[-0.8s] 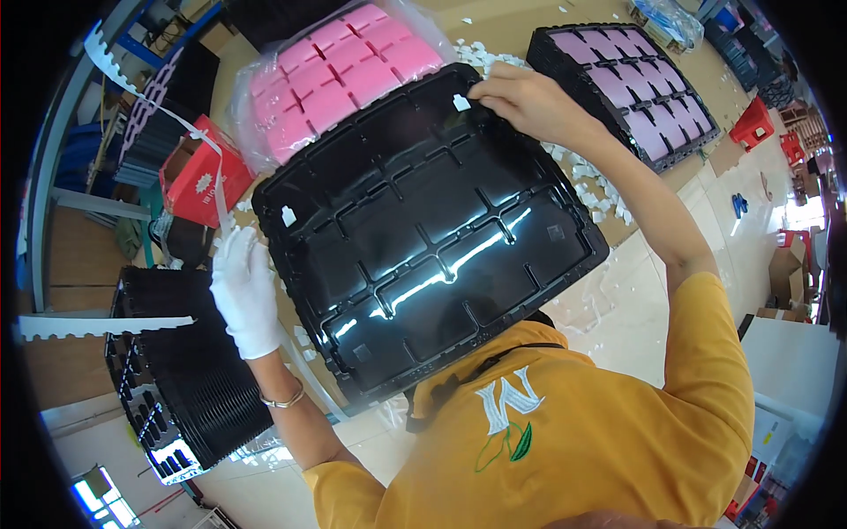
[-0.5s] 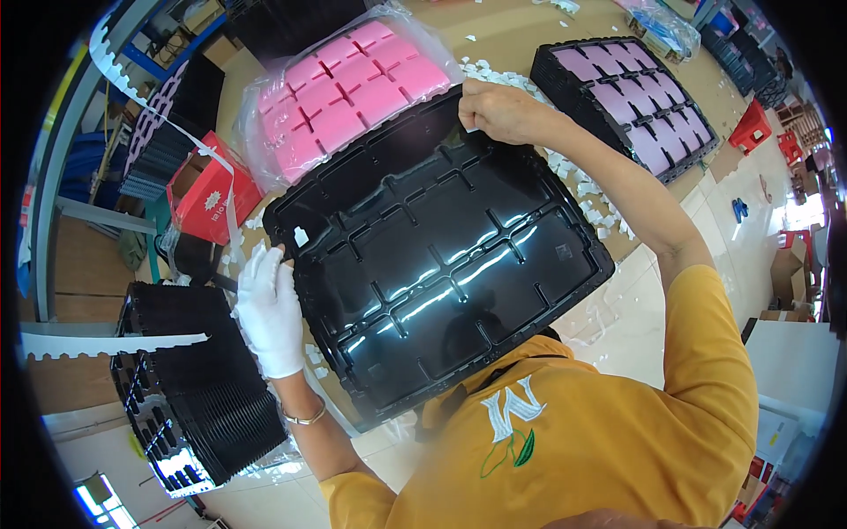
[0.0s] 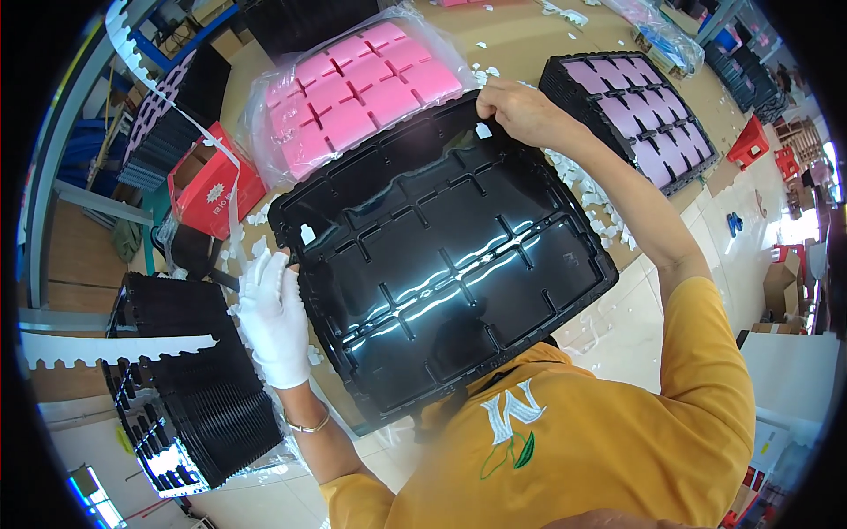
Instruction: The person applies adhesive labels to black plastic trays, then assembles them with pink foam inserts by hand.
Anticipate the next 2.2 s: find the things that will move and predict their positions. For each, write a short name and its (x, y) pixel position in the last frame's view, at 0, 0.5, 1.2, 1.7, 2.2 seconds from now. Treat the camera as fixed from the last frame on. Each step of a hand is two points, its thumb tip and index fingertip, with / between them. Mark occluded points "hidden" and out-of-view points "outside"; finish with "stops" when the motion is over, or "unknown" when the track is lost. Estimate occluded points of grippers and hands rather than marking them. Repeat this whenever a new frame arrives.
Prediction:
left hand: (288, 271)/(281, 253) (294, 272)/(288, 254) (307, 272)/(301, 255) (289, 232)/(285, 220) (302, 233)/(297, 225)
right hand: (495, 116)/(484, 118) (487, 129)/(483, 122) (477, 120)/(483, 117) (592, 145)/(583, 132) (581, 164)/(573, 143)

